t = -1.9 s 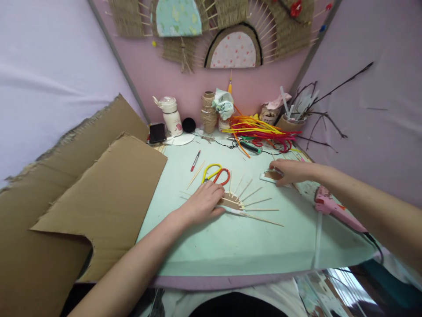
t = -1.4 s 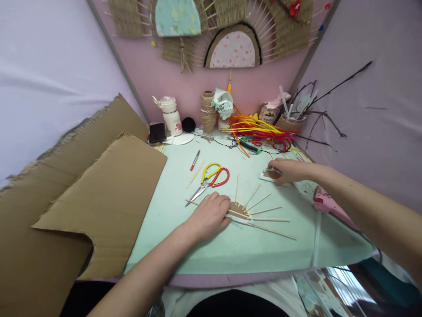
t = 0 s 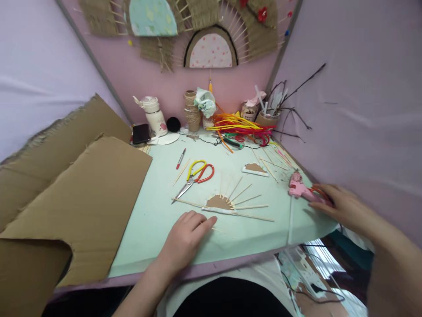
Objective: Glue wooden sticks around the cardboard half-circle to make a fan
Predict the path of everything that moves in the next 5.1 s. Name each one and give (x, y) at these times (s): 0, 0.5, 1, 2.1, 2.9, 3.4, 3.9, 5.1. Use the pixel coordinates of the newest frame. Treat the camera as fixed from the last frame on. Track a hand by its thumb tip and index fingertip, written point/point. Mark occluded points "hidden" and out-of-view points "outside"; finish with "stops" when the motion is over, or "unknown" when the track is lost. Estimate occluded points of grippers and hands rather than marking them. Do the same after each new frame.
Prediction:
pink hot glue gun: (305, 191) (304, 189) (293, 184) hidden (261, 189) (244, 193) stops
thin wooden stick: hidden (189, 186) (198, 161) hidden (205, 164) (197, 166) (205, 174) (208, 179)
left hand: (203, 225)/(216, 219) (192, 191)/(200, 185) (208, 162)/(203, 158) (214, 205)/(215, 197) (210, 174)/(209, 178) (203, 161)/(203, 163) (210, 172)/(200, 158) (211, 172)/(202, 159)
right hand: (309, 199)/(309, 189) (306, 191)/(305, 188) (295, 183)/(276, 192) unknown

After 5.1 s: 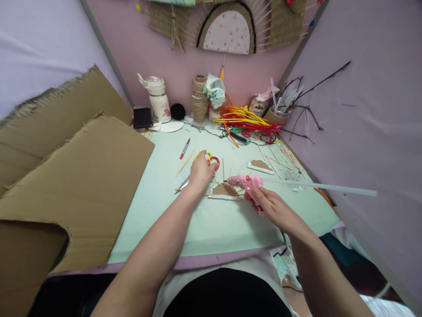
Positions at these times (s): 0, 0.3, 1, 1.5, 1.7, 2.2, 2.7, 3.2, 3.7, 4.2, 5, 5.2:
pink hot glue gun: (251, 187) (266, 183) (293, 183) (300, 185) stops
left hand: (216, 164)/(207, 151) (220, 166)/(211, 154) (216, 163)/(213, 155) (216, 162)/(212, 154) (206, 159)/(204, 152) (207, 167)/(208, 163) (213, 169)/(214, 164) (215, 169)/(217, 170) (216, 170)/(217, 168) (215, 170)/(218, 167) (219, 176)/(222, 176) (220, 177)/(223, 179)
right hand: (250, 187)/(248, 203) (268, 184)/(260, 199) (293, 187)/(300, 179) (241, 193)/(237, 183) (234, 189)/(230, 185) (226, 183)/(222, 181) (225, 183)/(222, 181) (225, 183)/(222, 180) (225, 181)/(222, 179) (224, 181)/(222, 180) (229, 181)/(226, 181) (232, 180)/(228, 179)

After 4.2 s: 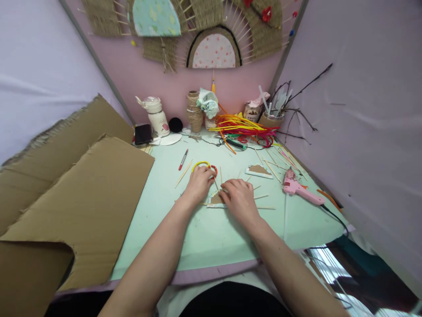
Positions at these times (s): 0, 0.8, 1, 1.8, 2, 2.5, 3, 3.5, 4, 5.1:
left hand: (213, 179)/(216, 176) (217, 185)/(221, 185) (218, 186)/(221, 188) (219, 186)/(221, 191) (220, 186)/(221, 191) (220, 186)/(221, 190) (218, 185)/(221, 189) (201, 178)/(203, 176) (218, 206)/(214, 189) (216, 206)/(214, 198)
right hand: (222, 190)/(220, 188) (227, 189)/(224, 189) (229, 188)/(226, 188) (229, 188)/(226, 189) (229, 188)/(226, 189) (229, 188)/(226, 189) (230, 188)/(226, 189) (233, 187)/(230, 188) (236, 200)/(236, 194) (237, 203)/(236, 194)

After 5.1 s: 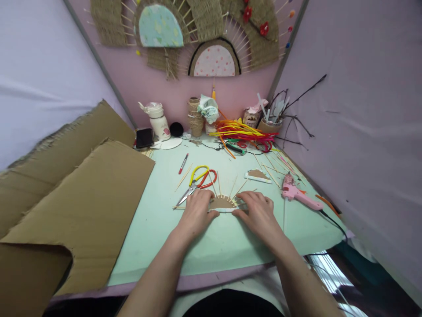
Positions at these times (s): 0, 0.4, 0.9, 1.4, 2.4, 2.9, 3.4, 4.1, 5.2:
right hand: (236, 208)/(235, 198) (237, 207)/(235, 199) (236, 207)/(233, 198) (214, 185)/(217, 189) (214, 187)/(217, 193) (214, 186)/(217, 192) (214, 188)/(217, 194) (214, 190)/(217, 195) (213, 186)/(218, 194)

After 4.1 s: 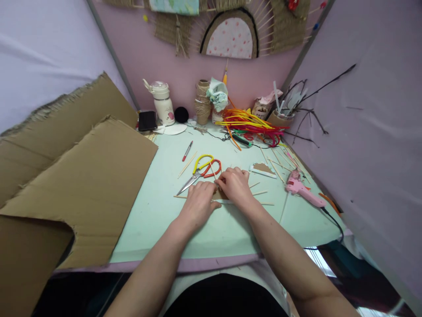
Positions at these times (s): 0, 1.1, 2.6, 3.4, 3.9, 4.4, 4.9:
thin wooden stick: (214, 173) (215, 172) hidden (209, 181) (209, 180) (215, 175) (215, 170)
thin wooden stick: (187, 167) (187, 167) (208, 171) (190, 160) (189, 160) (205, 176) (219, 173)
thin wooden stick: hidden hidden (209, 177) (192, 164) (191, 163) (206, 177) (218, 174)
left hand: (218, 203)/(215, 195) (218, 203)/(216, 195) (215, 174)/(209, 176) (198, 164)/(195, 165) (196, 163)/(193, 164) (198, 169)/(198, 169) (209, 178)/(214, 181)
right hand: (218, 179)/(220, 185) (217, 176)/(221, 184) (209, 170)/(207, 173) (213, 181)/(211, 183) (215, 181)/(213, 183) (225, 174)/(222, 178) (221, 176)/(220, 178)

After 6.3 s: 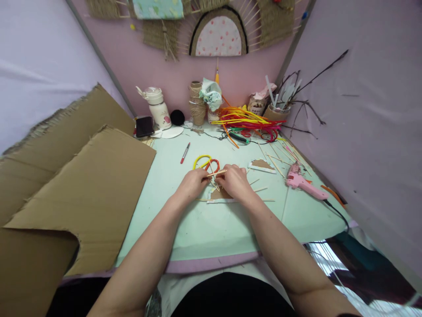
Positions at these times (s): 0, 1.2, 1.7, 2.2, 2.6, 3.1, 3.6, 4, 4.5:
thin wooden stick: (212, 170) (210, 170) (208, 169) (209, 172) (207, 177) stops
thin wooden stick: (216, 173) (215, 174) (216, 174) (216, 173) (215, 174) (209, 172) (198, 174) (182, 169) (167, 166)
thin wooden stick: (216, 174) (214, 175) (214, 175) (215, 174) (213, 175) (211, 183) (201, 178) (209, 175) (209, 174)
left hand: (208, 180)/(212, 182) (207, 180)/(210, 183) (207, 180)/(209, 184) (207, 179)/(210, 183) (207, 179)/(210, 182) (207, 175)/(209, 177) (196, 159)/(206, 158) (178, 154)/(185, 153) (160, 154)/(169, 151)
right hand: (218, 177)/(218, 180) (218, 177)/(218, 183) (217, 176)/(218, 182) (220, 179)/(221, 181) (223, 188)/(221, 182) (221, 185)/(222, 180) (206, 173)/(201, 175) (207, 174)/(207, 178) (214, 187)/(211, 193)

